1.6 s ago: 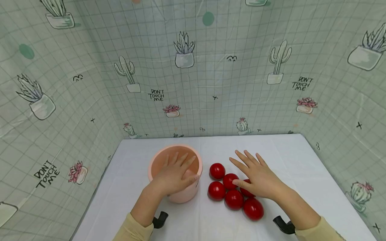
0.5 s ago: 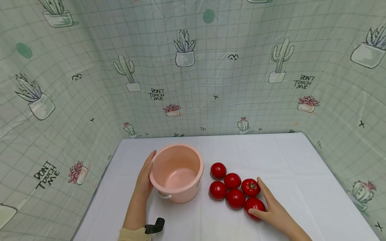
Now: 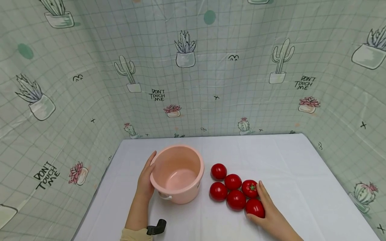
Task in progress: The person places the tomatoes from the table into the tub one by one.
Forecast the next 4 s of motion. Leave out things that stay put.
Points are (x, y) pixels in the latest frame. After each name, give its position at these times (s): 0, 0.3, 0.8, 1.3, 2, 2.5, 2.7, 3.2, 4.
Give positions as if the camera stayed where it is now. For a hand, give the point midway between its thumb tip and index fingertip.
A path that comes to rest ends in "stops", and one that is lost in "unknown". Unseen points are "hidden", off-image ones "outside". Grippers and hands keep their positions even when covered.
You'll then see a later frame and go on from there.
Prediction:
red tomato: (255, 208) (255, 208) (259, 204) (255, 184) (211, 152) (177, 155) (172, 160) (174, 174) (180, 165)
right hand: (251, 195) (251, 195) (255, 191) (249, 173) (207, 150) (173, 156) (169, 163) (170, 174) (185, 157)

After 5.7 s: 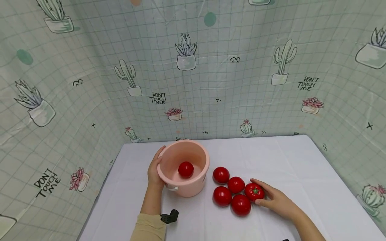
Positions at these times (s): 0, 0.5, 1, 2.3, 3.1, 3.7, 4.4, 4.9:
red tomato with green stem: (255, 192) (255, 192) (257, 185) (208, 143) (182, 152) (177, 166) stops
right hand: (253, 188) (253, 188) (256, 181) (207, 141) (181, 150) (176, 166) (177, 171) (175, 171)

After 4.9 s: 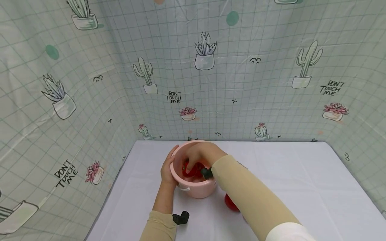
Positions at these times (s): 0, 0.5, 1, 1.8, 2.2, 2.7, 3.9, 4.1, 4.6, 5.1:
red tomato with green stem: (189, 169) (208, 177) stops
red tomato: (251, 192) (251, 192) (251, 192) (251, 192) (251, 192) (253, 192) (254, 180) (254, 176) (248, 160) (234, 148)
right hand: (187, 171) (192, 155) (232, 156) (251, 181) (251, 184) (249, 186) (252, 176) (251, 171) (246, 157) (232, 146)

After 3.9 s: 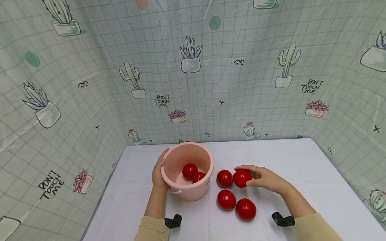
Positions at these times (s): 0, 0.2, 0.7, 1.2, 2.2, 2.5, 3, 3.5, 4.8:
red tomato: (242, 178) (242, 174) (235, 159) (222, 148) (189, 152) (182, 156) (180, 167) (182, 171) (189, 183)
right hand: (241, 174) (241, 170) (234, 156) (220, 146) (188, 149) (181, 154) (178, 167) (178, 169) (224, 158)

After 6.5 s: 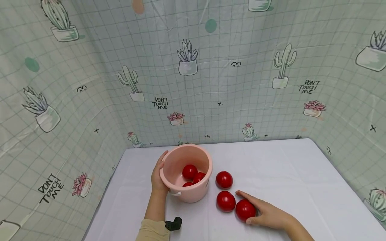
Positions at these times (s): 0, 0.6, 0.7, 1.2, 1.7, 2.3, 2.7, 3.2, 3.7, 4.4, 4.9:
red tomato: (245, 210) (249, 207) (249, 206) (250, 196) (251, 183) (243, 162) (232, 152) (215, 148) (194, 150) (181, 162) (184, 168)
right hand: (242, 203) (245, 203) (246, 203) (247, 193) (247, 181) (241, 161) (230, 152) (212, 149) (193, 150) (178, 163) (182, 170)

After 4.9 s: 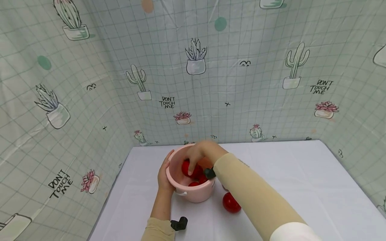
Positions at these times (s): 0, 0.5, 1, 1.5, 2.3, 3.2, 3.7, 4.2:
red tomato: (190, 168) (189, 174) (185, 178) stops
red tomato: (231, 182) (231, 182) (231, 182) (231, 182) (231, 182) (233, 181) (233, 180) (234, 173)
right hand: (188, 170) (187, 167) (189, 157) (220, 153) (231, 171) (230, 176) (231, 176) (232, 168)

